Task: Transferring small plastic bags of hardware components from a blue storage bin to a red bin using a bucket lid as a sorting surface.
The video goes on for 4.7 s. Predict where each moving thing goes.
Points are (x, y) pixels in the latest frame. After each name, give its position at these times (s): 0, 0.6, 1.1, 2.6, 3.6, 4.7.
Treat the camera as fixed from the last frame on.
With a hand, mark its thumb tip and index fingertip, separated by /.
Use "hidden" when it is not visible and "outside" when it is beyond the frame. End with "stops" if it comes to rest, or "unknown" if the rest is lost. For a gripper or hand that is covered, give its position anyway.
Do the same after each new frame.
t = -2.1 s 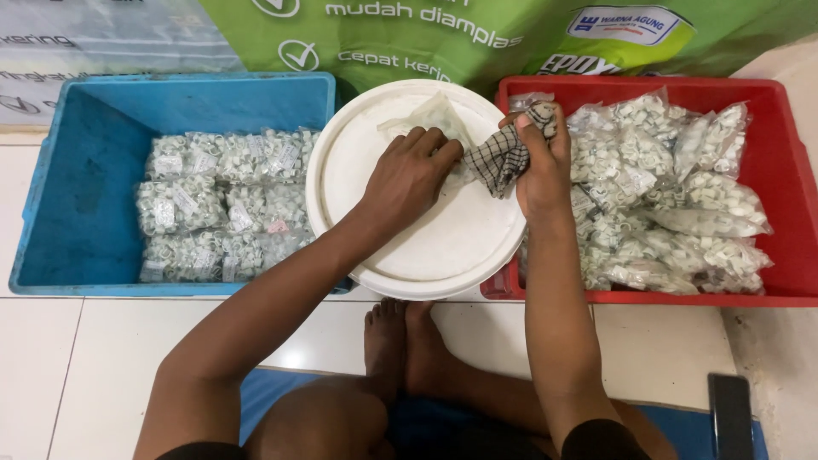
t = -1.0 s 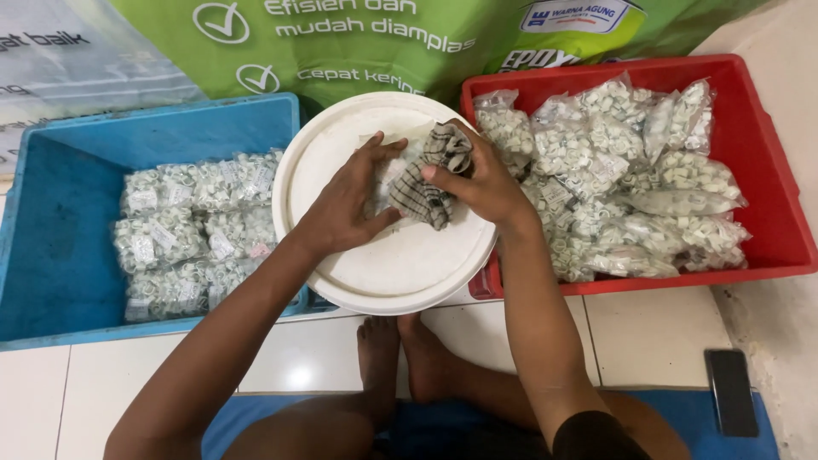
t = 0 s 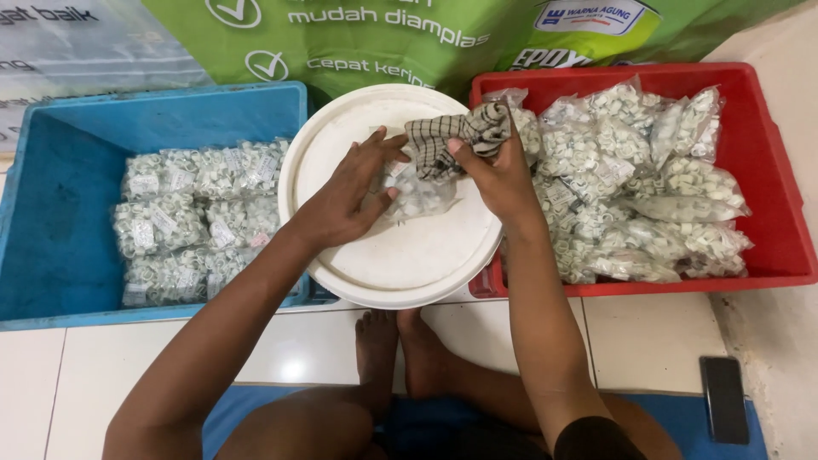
checkered cloth rag: (456, 135) (441, 190) (445, 166) (437, 158) (386, 135) (402, 137)
clear plastic bag of white clips: (417, 188) (400, 179) (402, 180) (383, 172) (383, 191) (387, 194)
left hand: (401, 193)/(408, 159) (409, 227)/(395, 144) (415, 227)/(404, 153) (353, 170)/(361, 158) (394, 220)/(353, 153) (394, 223)/(361, 167)
right hand: (451, 148)/(459, 126) (431, 190)/(428, 161) (439, 175)/(440, 140) (437, 183)/(439, 138) (381, 154)/(399, 114) (396, 157)/(412, 131)

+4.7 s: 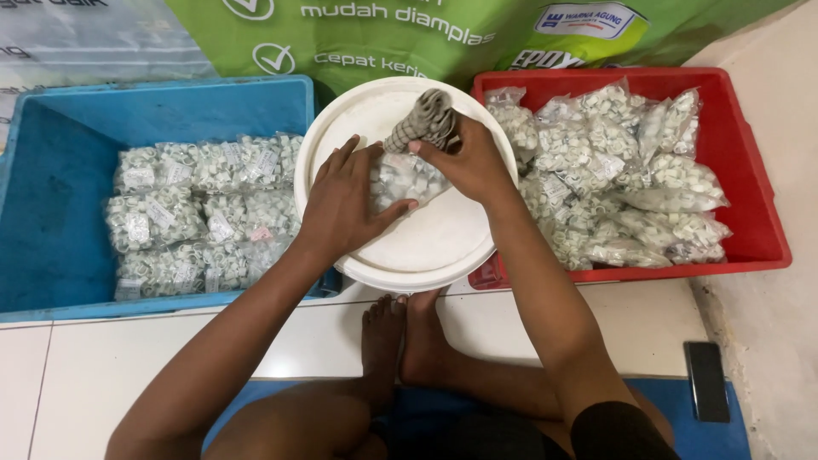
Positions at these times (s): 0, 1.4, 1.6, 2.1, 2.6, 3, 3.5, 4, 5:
checkered cloth rag: (424, 123) (451, 123) (452, 132) (462, 130) (435, 107) (443, 100) (444, 120) (437, 170) (449, 139)
left hand: (413, 207)/(380, 154) (405, 206)/(385, 155) (405, 205)/(385, 155) (405, 205)/(385, 154) (404, 204)/(385, 154) (404, 201)/(387, 149) (395, 189)/(378, 143) stops
right hand: (418, 141)/(433, 117) (439, 141)/(452, 104) (449, 151)/(455, 119) (432, 147)/(459, 112) (424, 145)/(431, 124) (416, 131)/(431, 105) (424, 134)/(421, 109) (434, 188)/(416, 156) (440, 170)/(436, 124)

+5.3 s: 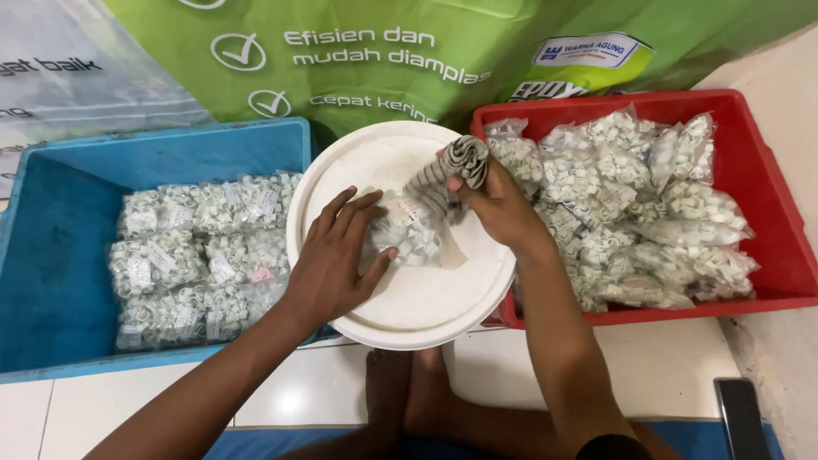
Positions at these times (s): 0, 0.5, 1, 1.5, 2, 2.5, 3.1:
checkered cloth rag: (450, 172) (427, 211) (457, 217) (468, 204) (460, 204) (447, 190) (465, 179)
left hand: (393, 248)/(384, 212) (399, 255)/(390, 214) (401, 258)/(391, 212) (409, 273)/(391, 211) (406, 270)/(390, 212) (407, 269)/(390, 212) (394, 263)/(401, 222)
right hand: (449, 181)/(439, 150) (436, 214)/(432, 181) (455, 218)/(450, 182) (460, 200)/(456, 170) (454, 210)/(460, 181) (442, 212)/(456, 178) (463, 182)/(476, 131)

